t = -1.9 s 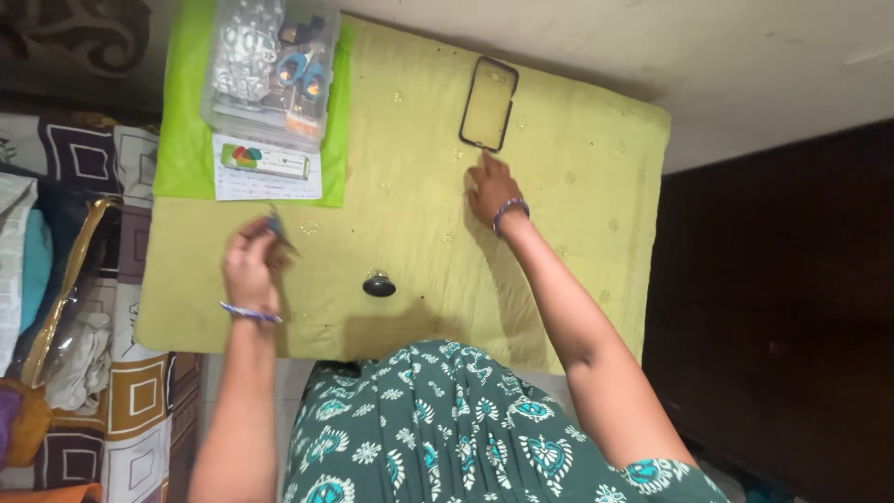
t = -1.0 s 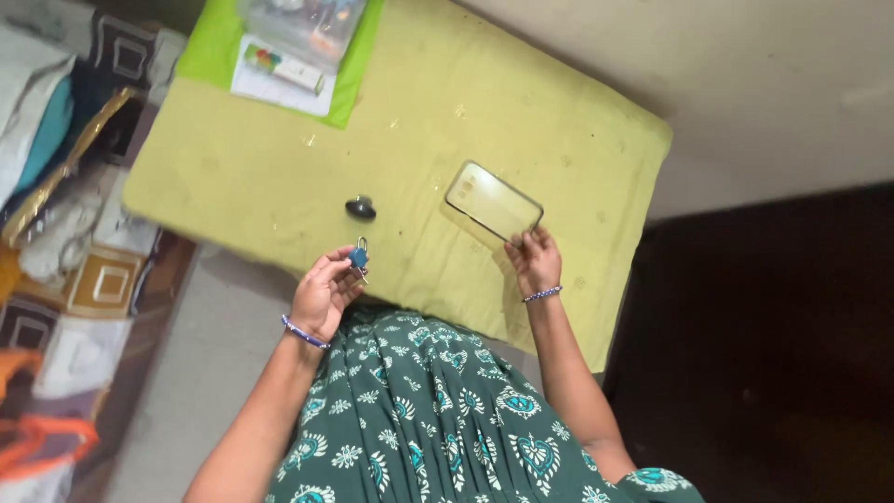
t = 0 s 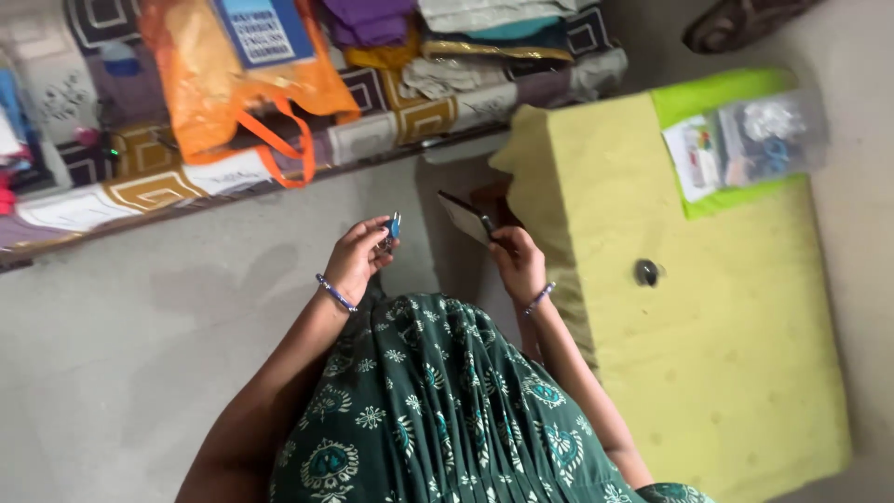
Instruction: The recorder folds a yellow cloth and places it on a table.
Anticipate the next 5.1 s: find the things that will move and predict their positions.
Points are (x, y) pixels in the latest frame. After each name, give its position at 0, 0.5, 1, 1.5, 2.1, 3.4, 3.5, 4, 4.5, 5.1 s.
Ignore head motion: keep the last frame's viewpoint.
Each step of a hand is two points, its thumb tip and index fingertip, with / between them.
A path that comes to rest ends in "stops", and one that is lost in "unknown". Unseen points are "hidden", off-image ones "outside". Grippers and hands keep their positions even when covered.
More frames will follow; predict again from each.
clear phone case with black rim: (467, 218) (398, 190) (378, 175) (574, 169) stops
small blue padlock with keys: (393, 229) (329, 211) (331, 201) hidden hidden hidden hidden hidden hidden hidden
small black clip: (647, 272) (647, 272) (647, 272) (647, 272) (647, 272) outside outside (823, 276) (800, 310) (750, 369)
left hand: (381, 232)/(388, 221) (319, 216)/(325, 206) (322, 203)/(327, 195) (367, 225)/(368, 221) (581, 178)/(580, 171) outside outside outside outside outside
right hand: (493, 248)/(496, 237) (407, 198)/(400, 189) (386, 236)/(386, 221) (416, 275)/(422, 260) (734, 259)/(736, 248) outside outside outside outside outside

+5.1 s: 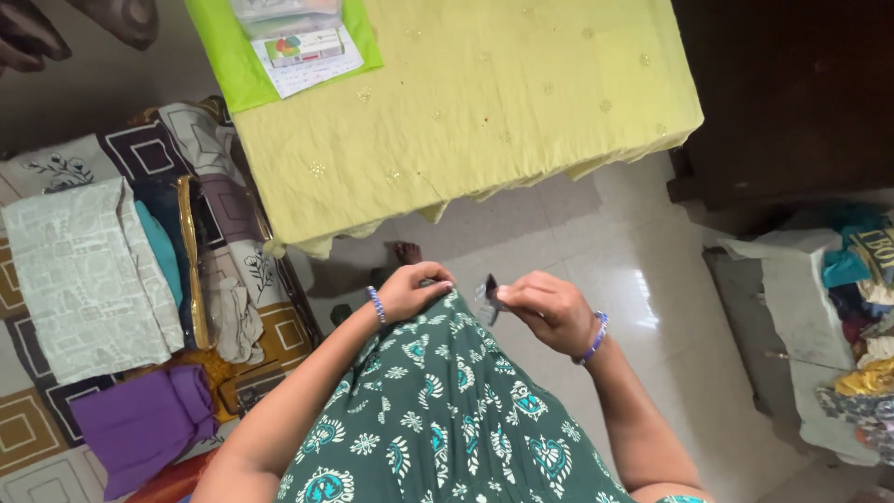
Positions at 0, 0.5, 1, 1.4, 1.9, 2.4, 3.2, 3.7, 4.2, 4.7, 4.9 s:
small black clip: (490, 296) (462, 299) (466, 235) stops
green bag stacked with clear plastic box and papers: (286, 39) (286, 39) (286, 39) (286, 39) (286, 39) (294, 11) (304, 38) (334, 142) (227, 433) outside outside
left hand: (446, 286)/(449, 283) (464, 246)/(464, 245) (360, 126)/(358, 124) (266, 94)/(261, 94) (211, 52)/(221, 75) (237, 27)/(237, 35) (271, 58)/(257, 66) (322, 191)/(315, 201) (230, 477)/(229, 485) outside outside
right hand: (504, 305)/(501, 293) (489, 268)/(463, 260) (488, 128)/(465, 97) (425, 75)/(414, 63) (371, 17)/(376, 6) outside (342, 30)/(347, 26) (384, 133)/(379, 120) (269, 410)/(265, 386) outside outside

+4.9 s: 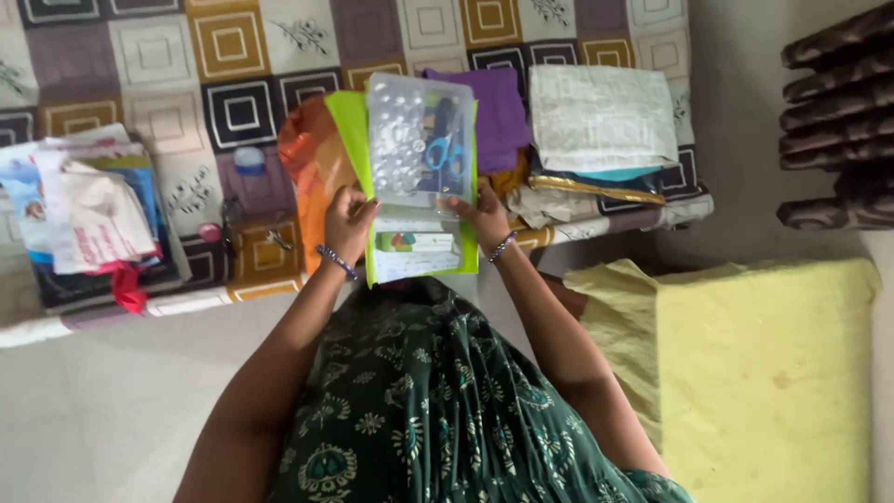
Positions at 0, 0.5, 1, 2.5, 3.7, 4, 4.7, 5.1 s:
green bag stacked with clear plastic box and papers: (413, 175) (382, 198) (366, 192) (500, 188) stops
yellow cloth: (754, 384) (754, 384) (754, 384) (754, 384) (817, 303) (810, 300) (807, 315) (803, 323)
left hand: (379, 201)/(367, 205) (351, 228)/(342, 225) (336, 225)/(321, 213) (752, 260)/(746, 235) (832, 216)/(807, 221) (824, 209)/(790, 213) (818, 256)/(798, 232) (763, 265)/(765, 221)
right hand: (452, 200)/(458, 190) (413, 213)/(429, 193) (415, 224)/(422, 203) (812, 342)/(809, 331) outside outside outside/(880, 410) (850, 381)/(838, 373)

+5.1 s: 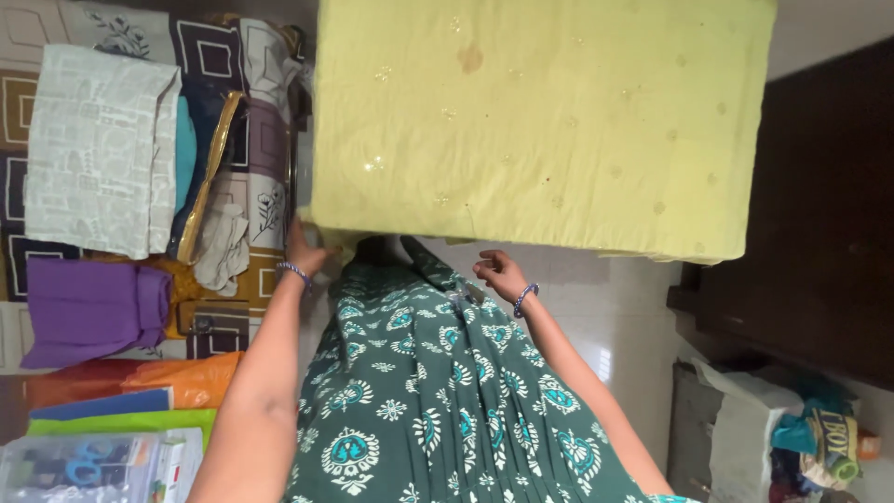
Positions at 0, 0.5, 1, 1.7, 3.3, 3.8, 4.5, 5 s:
yellow cloth: (534, 123) (534, 141) (508, 141) (596, 151) (745, 168) (749, 108) (729, 31) (725, 56)
left hand: (340, 250)/(305, 215) (341, 248)/(336, 243) (344, 208)/(349, 193) (527, 254)/(529, 201) unknown
right hand: (477, 268)/(481, 254) (478, 256)/(480, 243) (453, 237)/(454, 217) (598, 203)/(599, 186) (727, 179)/(737, 173) (752, 146)/(800, 127) (891, 185)/(892, 173) outside

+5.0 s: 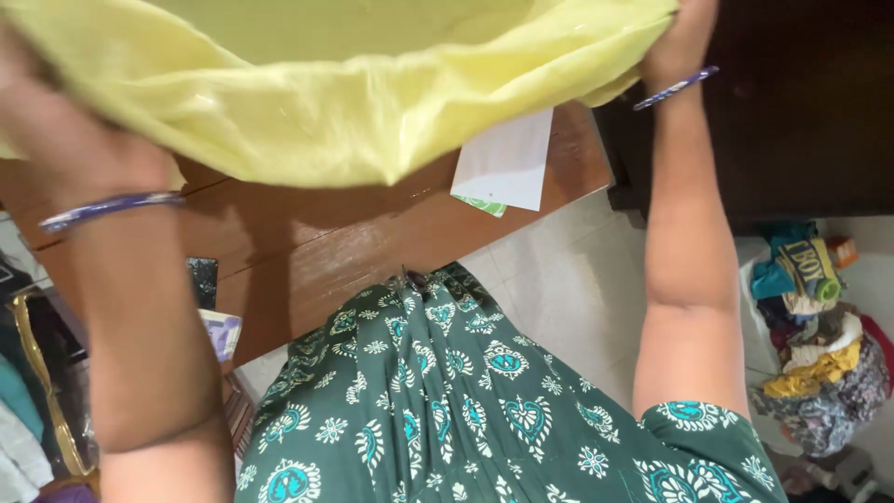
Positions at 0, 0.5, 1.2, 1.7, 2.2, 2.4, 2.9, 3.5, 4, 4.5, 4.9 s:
yellow cloth: (363, 91) (350, 76) (282, 106) (264, 128) (195, 197) (177, 203) (166, 186) (225, 166) (178, 185) (237, 379) outside
left hand: (14, 36)/outside outside (326, 173)/(318, 141) (319, 228)/(300, 195) (231, 330)/(205, 277) (214, 319)/(188, 263) (159, 295)/(159, 266) (148, 261)/(178, 248) (137, 317)/(139, 280) (233, 372)/(238, 322) (255, 474)/(256, 434)
right hand: (637, 6)/(633, 4) outside (418, 14)/(425, 38) outside (36, 42)/(44, 45) (75, 205)/(35, 127) (135, 133)/(124, 114) (246, 44)/outside outside (306, 85)/(291, 84) (339, 290)/(316, 289)

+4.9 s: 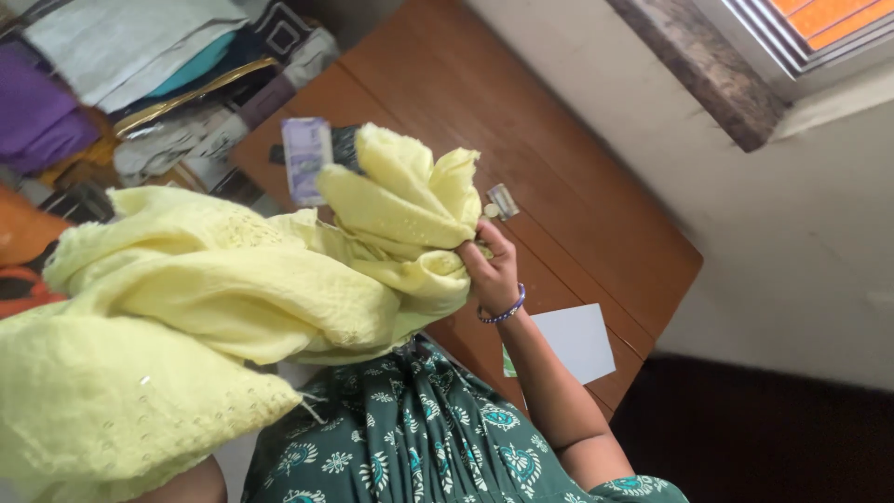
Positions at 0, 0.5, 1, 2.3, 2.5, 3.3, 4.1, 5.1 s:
yellow cloth: (244, 293) (123, 347) (139, 387) (227, 311) (221, 314) (260, 349) (296, 365) (344, 374)
left hand: (264, 265)/(292, 252) (56, 327)/(105, 312) (33, 400)/(93, 380) (236, 306)/(252, 298) (220, 295)/(240, 291) (173, 251)/(184, 246) (143, 193)/(157, 192) (170, 181)/(183, 179)
right hand: (460, 242)/(454, 227) (308, 302)/(304, 287) (300, 339)/(298, 329) (255, 360)/(269, 276) (262, 326)/(265, 288) (426, 392)/(422, 369) outside/(537, 496) outside

